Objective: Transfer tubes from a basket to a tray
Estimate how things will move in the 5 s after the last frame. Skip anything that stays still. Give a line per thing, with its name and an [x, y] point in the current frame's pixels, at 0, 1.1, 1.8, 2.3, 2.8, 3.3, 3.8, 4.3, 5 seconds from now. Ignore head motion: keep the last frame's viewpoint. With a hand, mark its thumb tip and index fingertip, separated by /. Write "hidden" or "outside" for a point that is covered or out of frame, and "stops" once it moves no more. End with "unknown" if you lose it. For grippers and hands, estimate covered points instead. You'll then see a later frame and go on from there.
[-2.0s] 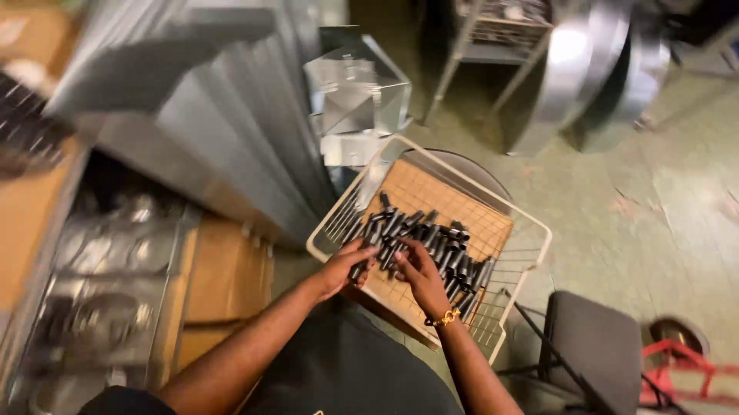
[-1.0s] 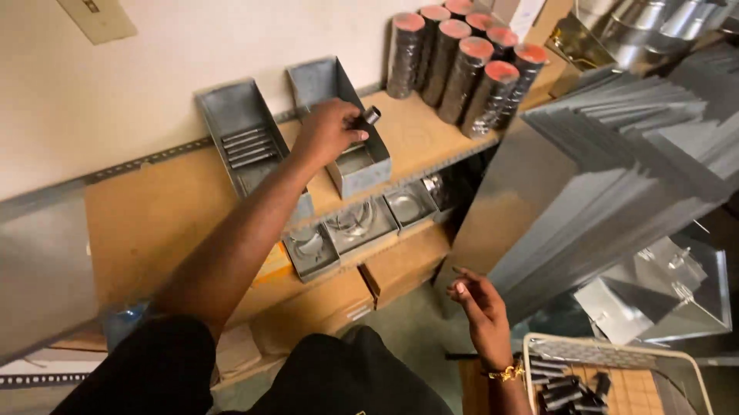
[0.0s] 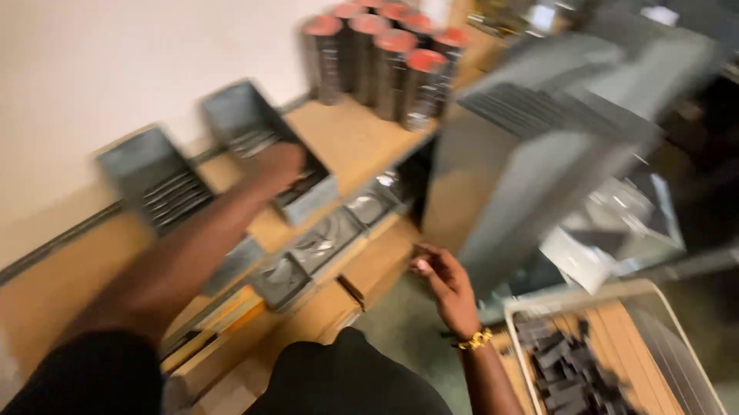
short black metal tube: hidden hidden hidden hidden [595, 354] outside [472, 359] [192, 193] hidden
left hand: [298, 169]/[293, 170] [555, 409]/[547, 392] [526, 353]/[530, 346] [525, 346]/[524, 343] [583, 365]/[588, 354] outside/[661, 407] [479, 381]/[479, 354] [185, 209]/[189, 198] [213, 190]/[207, 205]
right hand: [421, 263]/[419, 242] outside outside outside outside outside [521, 389]/[507, 347] [388, 272]/[384, 247] [277, 234]/[271, 209]

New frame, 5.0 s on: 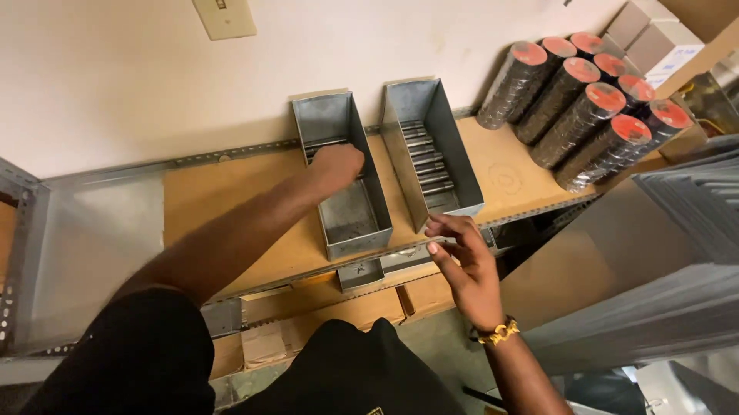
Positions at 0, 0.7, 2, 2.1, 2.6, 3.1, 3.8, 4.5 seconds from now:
short black metal tube: hidden hidden hidden hidden hidden outside outside [527, 361]
left hand: [352, 166]/[344, 178] [393, 194]/[385, 178] outside outside outside outside outside [526, 378]/[549, 351]
right hand: [429, 246]/[432, 219] [518, 369]/[527, 339] outside outside outside outside outside outside/[562, 388]

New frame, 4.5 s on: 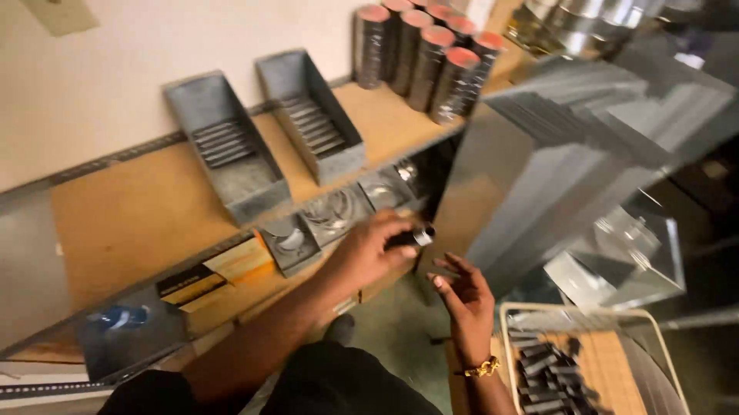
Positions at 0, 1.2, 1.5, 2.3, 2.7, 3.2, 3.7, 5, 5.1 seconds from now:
short black metal tube: [410, 237] [350, 154] hidden hidden hidden hidden hidden hidden hidden
short black metal tube: hidden hidden hidden hidden hidden hidden hidden [420, 271] [386, 256]
left hand: [412, 251]/[423, 225] [340, 160]/[339, 157] [340, 152]/[341, 153] [516, 367]/[508, 349] [544, 376]/[531, 371] [531, 377]/[521, 360] [538, 373]/[522, 365] [427, 267]/[431, 259] [391, 258]/[396, 247]
right hand: [436, 281]/[448, 257] [405, 195]/[418, 164] [416, 206]/[429, 177] [551, 410]/[567, 387] outside outside outside [479, 313]/[471, 296] [450, 294]/[442, 277]

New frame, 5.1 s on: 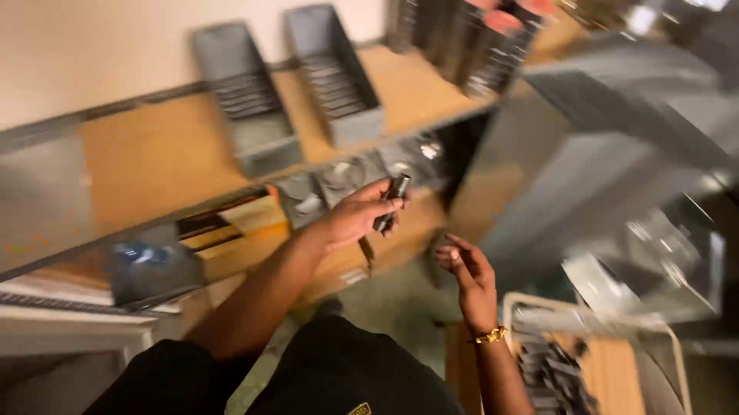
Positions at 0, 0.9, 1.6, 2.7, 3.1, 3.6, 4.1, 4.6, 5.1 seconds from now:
short black metal tube: [393, 203] [269, 111] hidden hidden hidden hidden hidden hidden [255, 124]
short black metal tube: hidden hidden hidden hidden hidden outside outside [558, 387] [419, 208]
left hand: [398, 205]/[405, 195] [261, 112]/[264, 109] [287, 121]/[278, 107] outside outside/[536, 412] outside outside [546, 393]/[561, 373] [423, 225]/[420, 201]
right hand: [454, 253]/[450, 236] [366, 182]/[362, 171] [430, 257]/[426, 243] outside outside outside outside [553, 401]/[574, 380] [506, 312]/[519, 280]

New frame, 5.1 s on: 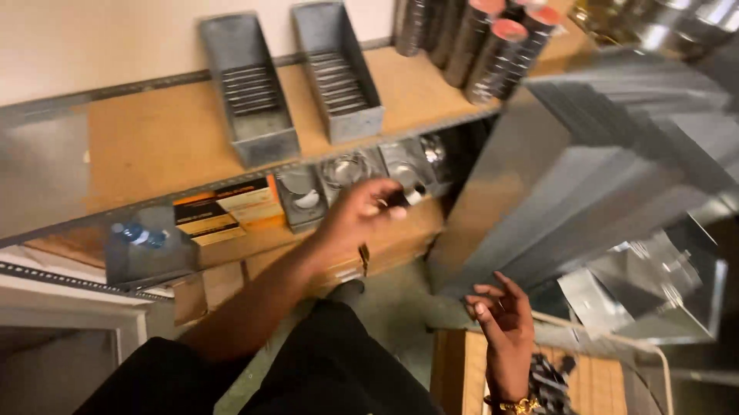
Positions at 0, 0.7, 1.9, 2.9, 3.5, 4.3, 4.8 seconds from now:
short black metal tube: [402, 197] [358, 76] [363, 93] hidden hidden hidden hidden
left hand: [403, 214]/[403, 191] [356, 87]/[350, 81] [339, 97]/[339, 102] [405, 158]/[401, 149] [502, 401]/[501, 391] [565, 384]/[539, 369] outside/[549, 408]
right hand: [479, 305]/[496, 276] [410, 133]/[428, 116] [414, 121]/[428, 106] [484, 266]/[506, 257] outside outside outside

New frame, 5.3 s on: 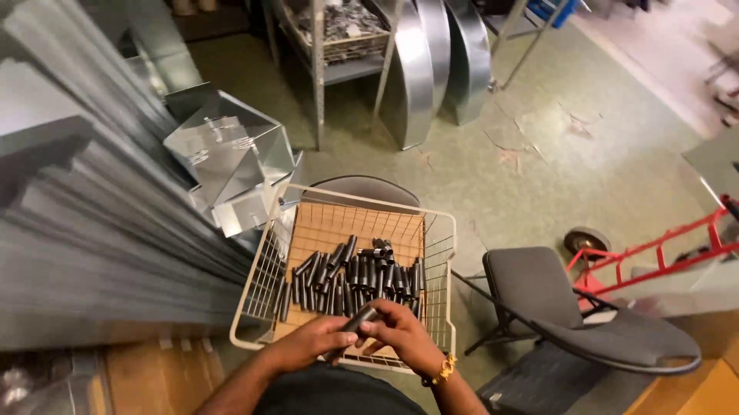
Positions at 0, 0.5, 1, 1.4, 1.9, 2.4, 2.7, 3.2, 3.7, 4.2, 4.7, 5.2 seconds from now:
short black metal tube: [358, 322] [327, 395] outside outside outside outside hidden hidden hidden hidden hidden hidden
left hand: [355, 338]/[360, 346] [336, 407]/[324, 379] outside outside outside outside outside outside [351, 350]/[338, 353] [317, 312]/[303, 307] [297, 309]/[296, 280] [287, 309]/[289, 309]
right hand: [359, 328]/[358, 325] [337, 400]/[329, 378] outside outside outside outside outside outside/[315, 390] [391, 358]/[386, 334] [387, 329]/[383, 317] stops

